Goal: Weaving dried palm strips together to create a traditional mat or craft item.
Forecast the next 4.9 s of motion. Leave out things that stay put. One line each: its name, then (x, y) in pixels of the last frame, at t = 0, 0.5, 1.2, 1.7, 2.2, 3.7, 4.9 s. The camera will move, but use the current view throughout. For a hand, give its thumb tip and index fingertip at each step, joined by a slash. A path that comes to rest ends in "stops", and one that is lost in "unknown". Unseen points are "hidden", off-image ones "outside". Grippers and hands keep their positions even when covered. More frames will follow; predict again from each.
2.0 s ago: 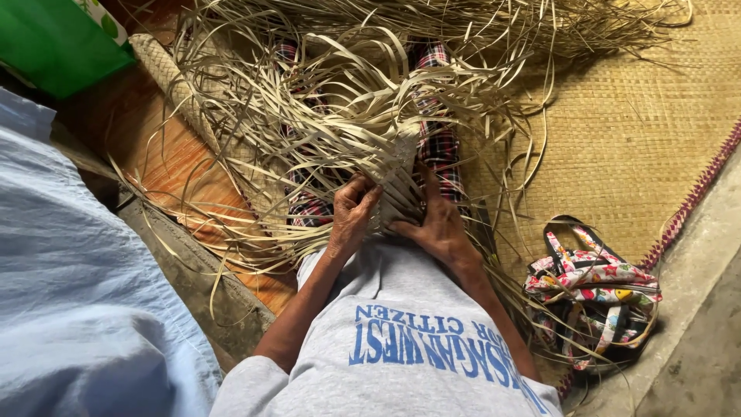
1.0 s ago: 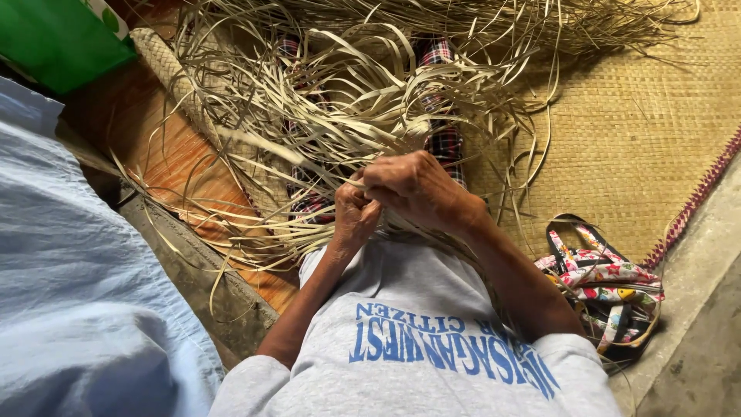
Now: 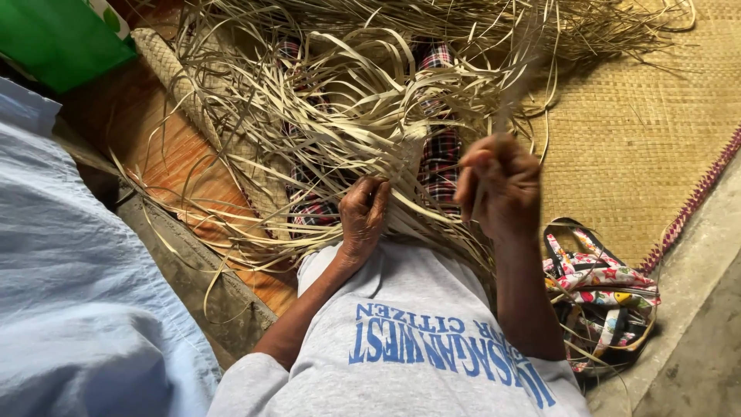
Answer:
right hand: (481, 155)/(466, 168) (407, 200)/(422, 194) (402, 199)/(403, 206) (388, 178)/(393, 185) (395, 163)/(397, 162) (414, 199)/(411, 195) (396, 176)/(414, 197)

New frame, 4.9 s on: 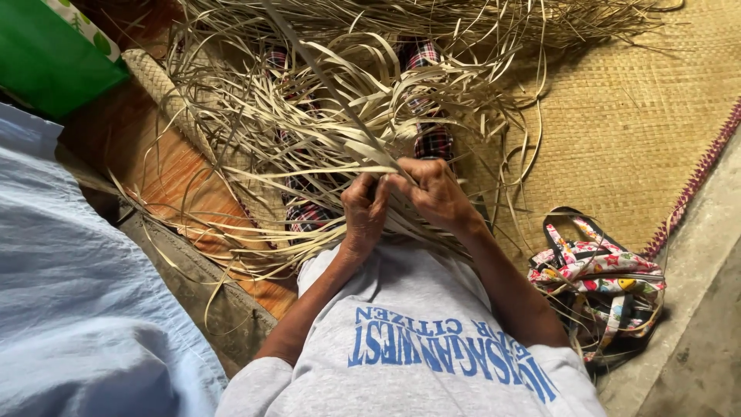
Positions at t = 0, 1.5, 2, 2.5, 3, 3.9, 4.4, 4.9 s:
left hand: (388, 175)/(383, 192) (401, 171)/(388, 196) (393, 169)/(387, 194) (395, 163)/(392, 189) (392, 166)/(382, 193) (395, 170)/(382, 191) (400, 162)/(401, 176) (387, 171)/(385, 191)
right hand: (383, 175)/(403, 195) (387, 175)/(380, 166) (415, 181)/(406, 169) (428, 173)/(428, 130) (410, 181)/(407, 168) (387, 161)/(402, 168) (406, 165)/(409, 166) (390, 170)/(383, 154)

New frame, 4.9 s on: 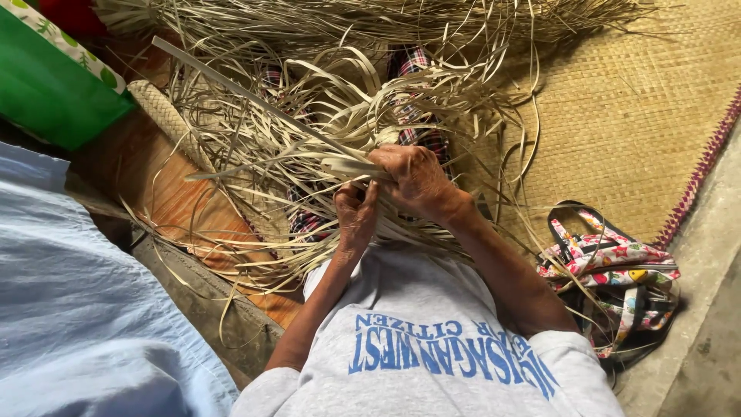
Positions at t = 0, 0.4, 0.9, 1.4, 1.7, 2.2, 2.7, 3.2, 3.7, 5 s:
left hand: (377, 181)/(376, 201) (375, 183)/(375, 204) (381, 178)/(377, 178) (381, 177)/(376, 196) (380, 172)/(382, 185) (383, 180)/(383, 180) (386, 170)/(376, 182) (379, 165)/(371, 178) (241, 95)/(250, 104) (84, 194)/(80, 200)
right hand: (379, 180)/(371, 165) (371, 164)/(370, 165) (392, 157)/(388, 152) (381, 173)/(385, 165) (399, 193)/(398, 188) (470, 202)/(499, 152) (374, 285)/(372, 284) (378, 236)/(400, 181) (446, 230)/(453, 210) (515, 260)/(517, 226)

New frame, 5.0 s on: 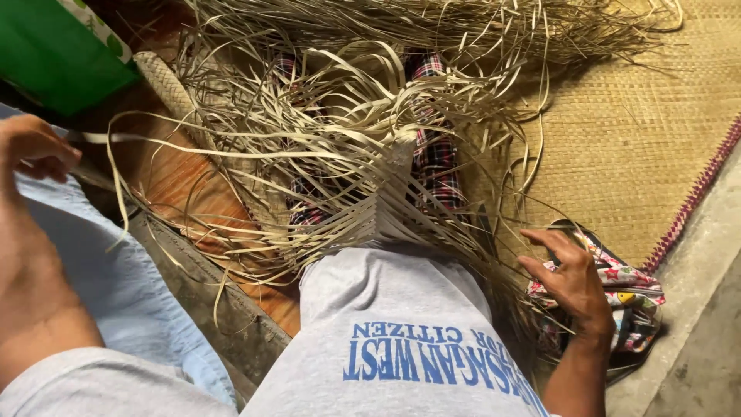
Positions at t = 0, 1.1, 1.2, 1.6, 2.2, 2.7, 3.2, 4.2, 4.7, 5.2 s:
partly woven palm-strip piece: (391, 193) (392, 185) (392, 186) (391, 186) (392, 188) (394, 188) (392, 186) (394, 185) (398, 185) (397, 179)
left hand: (75, 156)/(69, 162) (377, 188)/(380, 201) (383, 186)/(382, 199) (383, 185)/(377, 182) (395, 194)/(386, 200) (411, 184)/(401, 186) (390, 181)/(386, 174) (398, 173)/(388, 197) (399, 175)/(398, 171) (382, 217)/(367, 227)
right hand: (516, 265)/(521, 231) (406, 182)/(405, 171) (405, 182)/(404, 171) (401, 173)/(398, 167) (393, 162)/(385, 165) (389, 178)/(399, 176) (602, 124)/(616, 100) (396, 167)/(398, 166) (223, 414)/(198, 408) (379, 230)/(369, 223)

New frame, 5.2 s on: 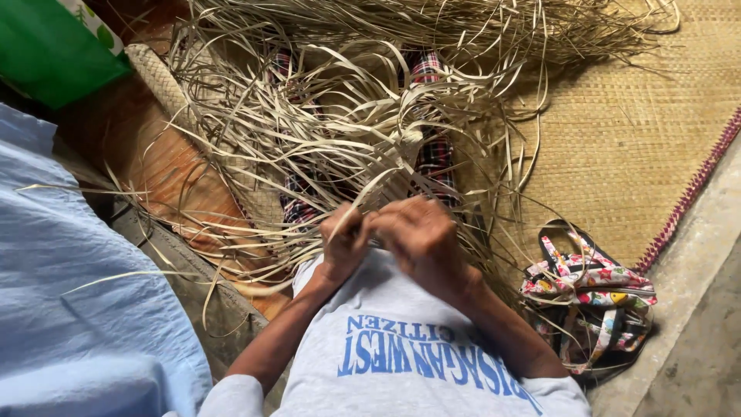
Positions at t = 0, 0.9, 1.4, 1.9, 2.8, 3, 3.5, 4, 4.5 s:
partly woven palm-strip piece: (395, 180) (391, 183) (376, 181) (377, 184) (381, 185) stops
left hand: (380, 218)/(365, 228) (385, 178)/(376, 181) (361, 184)/(362, 189) (365, 186)/(368, 193) (373, 190)/(375, 199) (376, 190)/(375, 200) (371, 198)/(370, 199) (375, 195)/(379, 195) (373, 187)/(375, 196)
right hand: (379, 232)/(368, 224) (396, 171)/(400, 170) (386, 169)/(390, 168) (389, 173)/(397, 174) (431, 220)/(427, 201) (396, 194)/(395, 198) (351, 187)/(357, 188) (396, 215)/(398, 216) (465, 182)/(453, 186)

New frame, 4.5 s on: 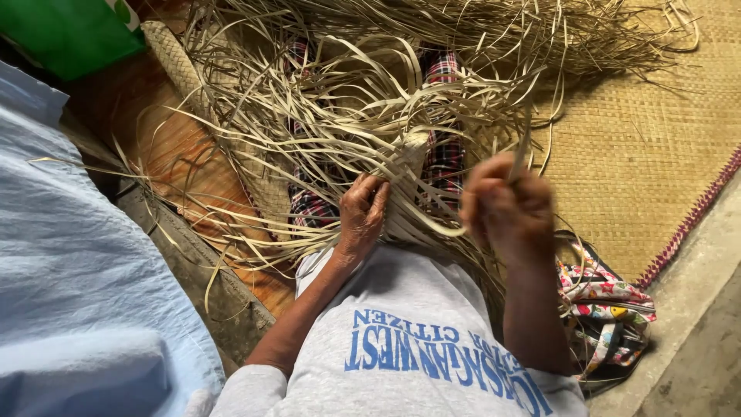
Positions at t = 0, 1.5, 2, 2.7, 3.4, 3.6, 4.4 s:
partly woven palm-strip piece: (402, 182) (406, 182) (406, 182) (410, 177) (413, 178) stops
left hand: (388, 182)/(390, 192) (394, 180)/(396, 182) (397, 179)/(394, 189) (400, 172)/(402, 177) (401, 170)/(403, 177) (405, 170)/(407, 172) (411, 169)/(412, 173)
right hand: (488, 184)/(475, 187) (387, 163)/(391, 163) (378, 171)/(399, 169) (437, 201)/(432, 202) (432, 184)/(429, 188) (432, 189)/(441, 203) (421, 188)/(426, 191)

